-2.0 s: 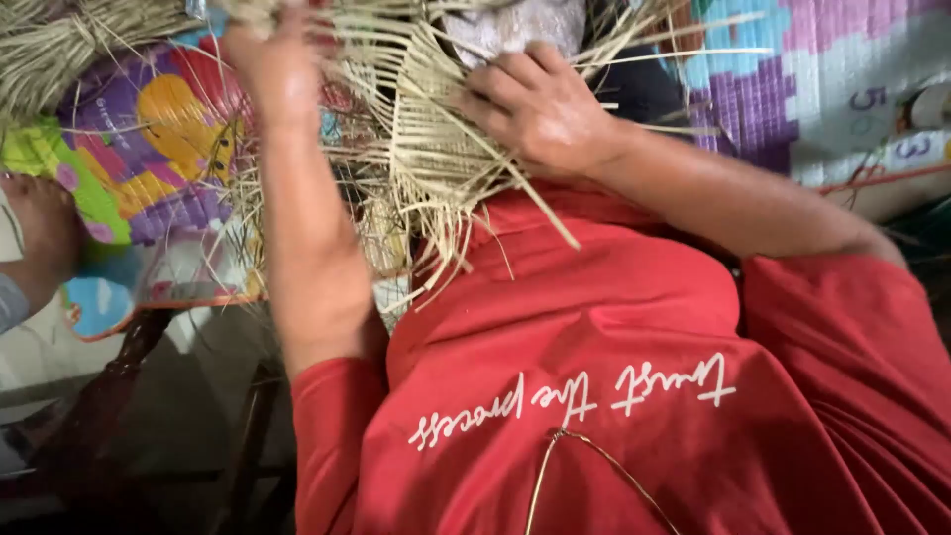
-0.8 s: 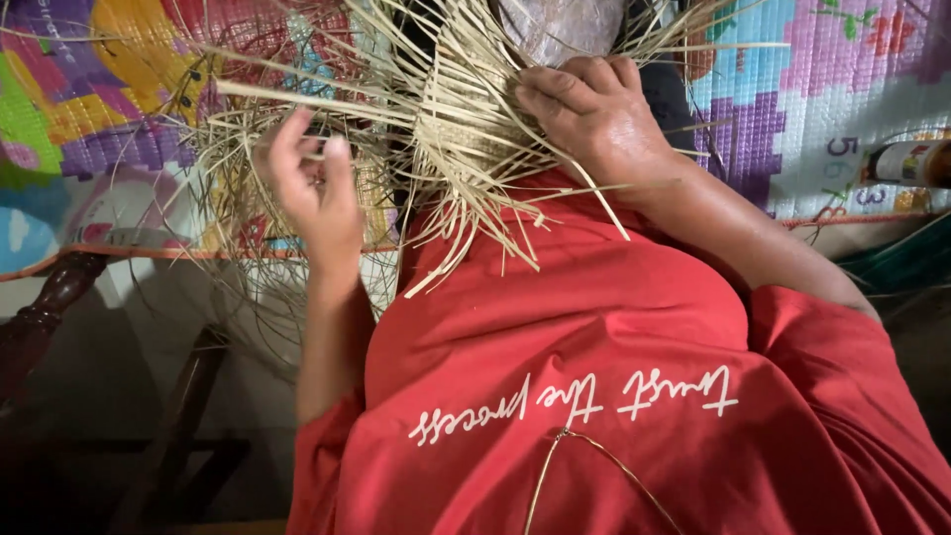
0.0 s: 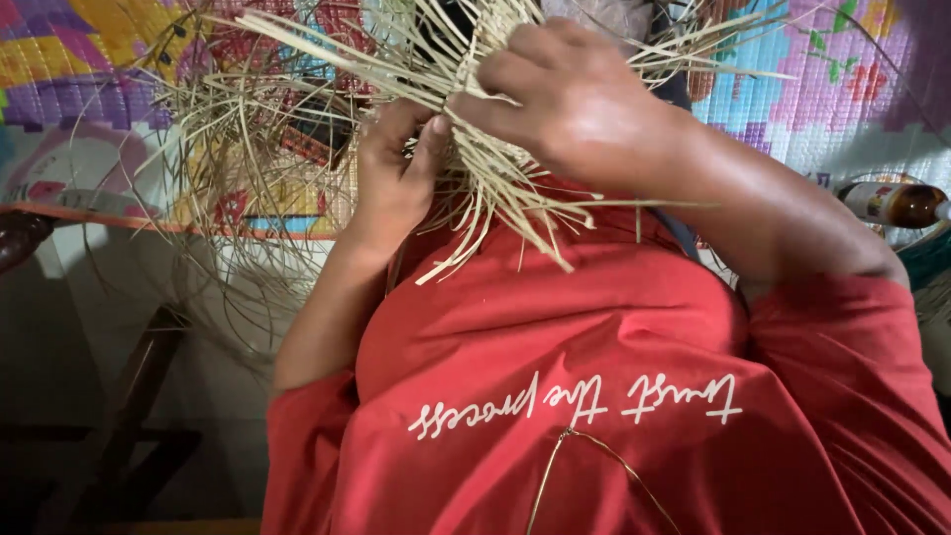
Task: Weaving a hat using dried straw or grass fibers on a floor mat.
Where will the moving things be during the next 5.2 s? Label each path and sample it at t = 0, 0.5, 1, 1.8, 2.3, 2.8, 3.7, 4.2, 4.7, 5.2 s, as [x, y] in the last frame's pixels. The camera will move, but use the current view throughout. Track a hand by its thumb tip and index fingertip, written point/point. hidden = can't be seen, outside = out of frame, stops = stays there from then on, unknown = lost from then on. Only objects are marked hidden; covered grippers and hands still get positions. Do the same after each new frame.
partly woven straw hat: [502, 119] [495, 113] [507, 99] [513, 95] [509, 96] [492, 113] [485, 109] [494, 116] [492, 108] [495, 107]
left hand: [447, 122]/[442, 142] [453, 111]/[458, 111] [421, 113]/[415, 147] [438, 138]/[442, 132] [435, 125]/[440, 130] [437, 123]/[434, 134] [435, 115]/[441, 117] [434, 115]/[441, 115] [434, 115]/[433, 113] [437, 114]/[434, 110]
right hand: [501, 122]/[461, 91] [517, 65]/[497, 63] [444, 216]/[404, 193] [447, 223]/[412, 201] [440, 248]/[408, 224] [455, 119]/[438, 111] [464, 123]/[443, 119] [432, 88]/[430, 80] [438, 110]/[431, 94] [434, 110]/[421, 75]

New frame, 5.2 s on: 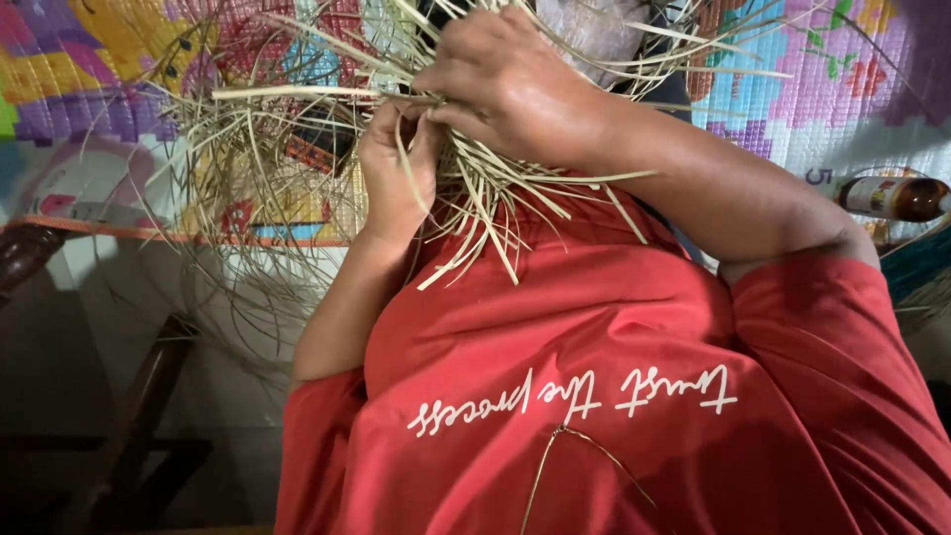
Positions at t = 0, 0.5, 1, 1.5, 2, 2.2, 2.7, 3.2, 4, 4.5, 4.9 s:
left hand: [440, 120]/[438, 115] [437, 115]/[441, 121] [434, 110]/[437, 114] [445, 117]/[444, 125] [438, 117]/[433, 114] [438, 120]/[432, 114] [443, 116]/[442, 107] [440, 108]/[440, 112] [441, 111]/[433, 106] [436, 96]/[432, 100] [421, 96]/[417, 112]
right hand: [438, 115]/[425, 80] [460, 141]/[453, 130] [473, 122]/[460, 110] [398, 93]/[376, 75] [443, 100]/[441, 82] [436, 96]/[435, 90] [399, 105]/[406, 91] [495, 149]/[461, 136] [431, 132]/[404, 136] [476, 82]/[485, 74] [488, 101]/[460, 58]

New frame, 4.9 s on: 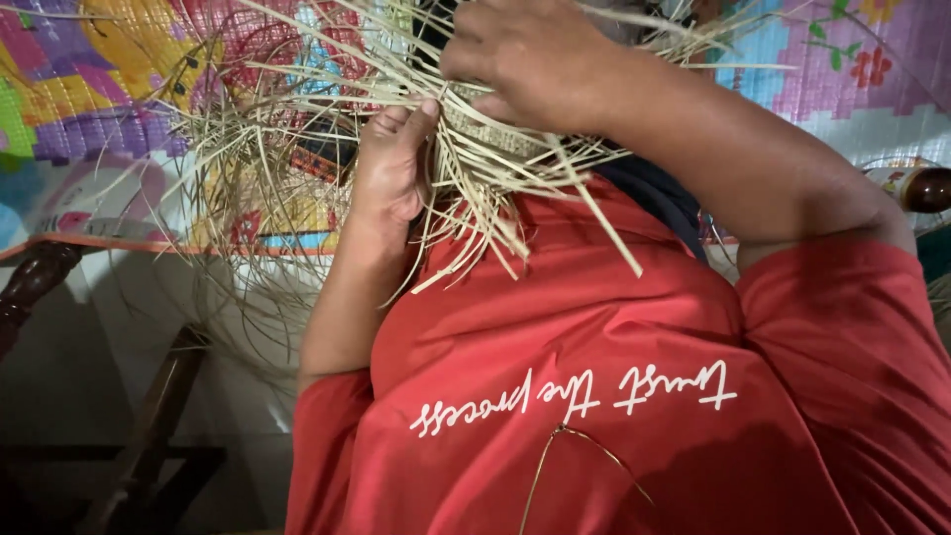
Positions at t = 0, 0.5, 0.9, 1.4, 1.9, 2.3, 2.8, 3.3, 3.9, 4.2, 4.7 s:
left hand: [425, 107]/[421, 123] [453, 112]/[460, 138] [438, 93]/[436, 126] [435, 99]/[432, 102] [428, 104]/[432, 99] [437, 95]/[442, 90] [428, 96]/[428, 103] [439, 100]/[435, 94] [439, 96]/[444, 92] [442, 112]/[441, 101] [443, 93]/[448, 89]
right hand: [489, 108]/[458, 68] [456, 102]/[443, 96] [457, 90]/[445, 100] [435, 86]/[435, 73] [437, 97]/[429, 89] [447, 69]/[449, 55] [487, 97]/[461, 59] [448, 78]/[449, 72] [495, 100]/[476, 100] [421, 95]/[411, 86] [440, 77]/[444, 63]

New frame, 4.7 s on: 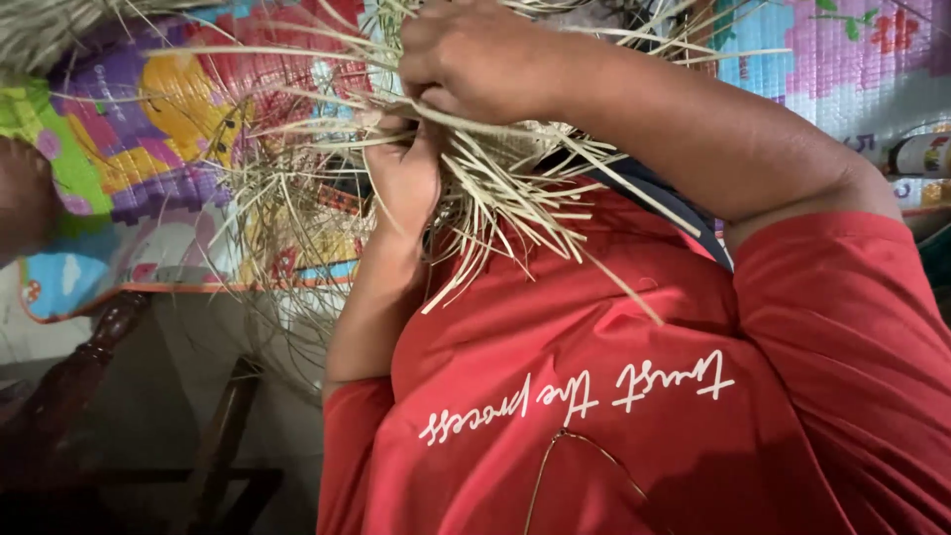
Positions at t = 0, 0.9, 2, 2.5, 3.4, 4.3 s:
left hand: [434, 116]/[438, 111] [435, 107]/[439, 101] [430, 103]/[434, 106] [439, 112]/[441, 99] [433, 95]/[436, 88] [438, 95]/[449, 109]
right hand: [428, 103]/[430, 89] [365, 60]/[325, 39] [466, 96]/[467, 72] [431, 86]/[412, 79] [428, 93]/[430, 88] [488, 103]/[502, 99]

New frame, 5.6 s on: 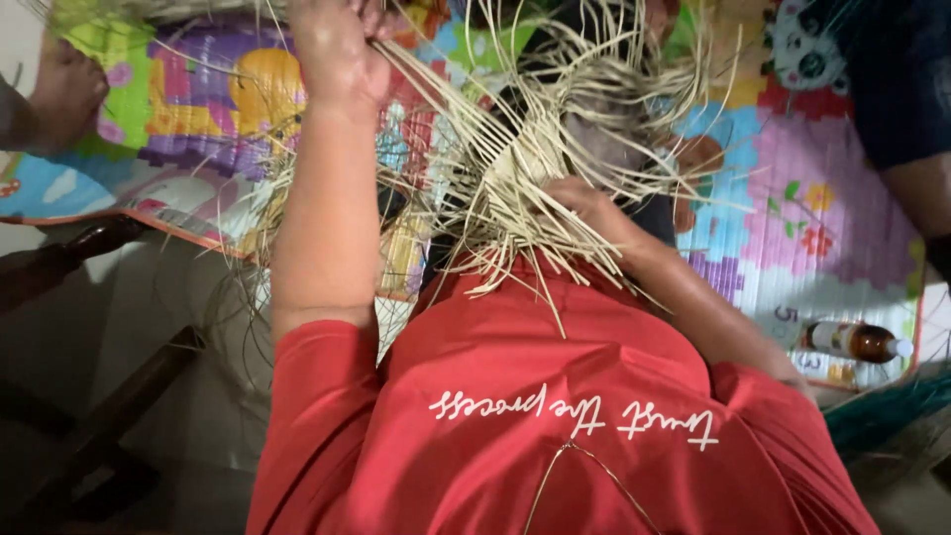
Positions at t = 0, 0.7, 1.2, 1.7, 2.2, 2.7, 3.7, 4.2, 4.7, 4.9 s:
partly woven straw hat: [535, 166] [557, 181] [537, 184] [533, 177] [533, 177] [533, 177] [536, 180] stops
left hand: outside [536, 134]/[537, 118] [520, 133]/[520, 127] [490, 91]/[491, 92] [210, 96]/[205, 69] [431, 179]/[430, 149] [486, 173]/[484, 178] [490, 171]/[493, 167] stops
right hand: [539, 221]/[526, 206] [545, 122]/[542, 84] [536, 125]/[553, 136] [594, 122]/[618, 102] [845, 242]/[858, 220] [550, 153]/[548, 145] [523, 226]/[518, 219] [513, 195]/[506, 183] [515, 198]/[499, 183] [503, 173]/[497, 165]

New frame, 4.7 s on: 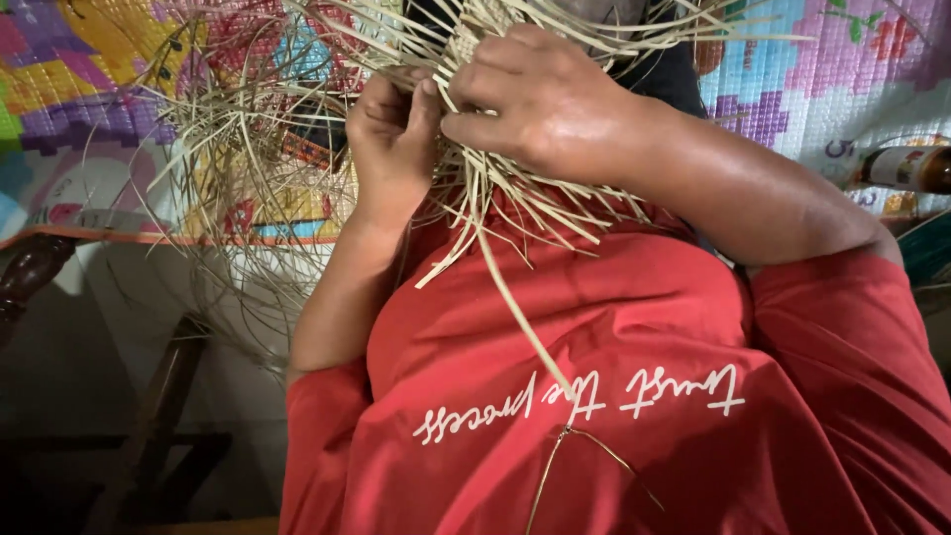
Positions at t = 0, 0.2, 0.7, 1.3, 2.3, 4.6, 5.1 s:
partly woven straw hat: [508, 97] [508, 97] [486, 83] [488, 81] [499, 81] [502, 73] [502, 74]
left hand: [433, 88]/[435, 94] [438, 96]/[438, 90] [406, 76]/[410, 76] [499, 79]/[495, 23] outside outside outside
right hand: [481, 130]/[455, 117] [456, 102]/[444, 93] [476, 118]/[484, 96] [494, 133]/[494, 116] [565, 12]/outside unknown

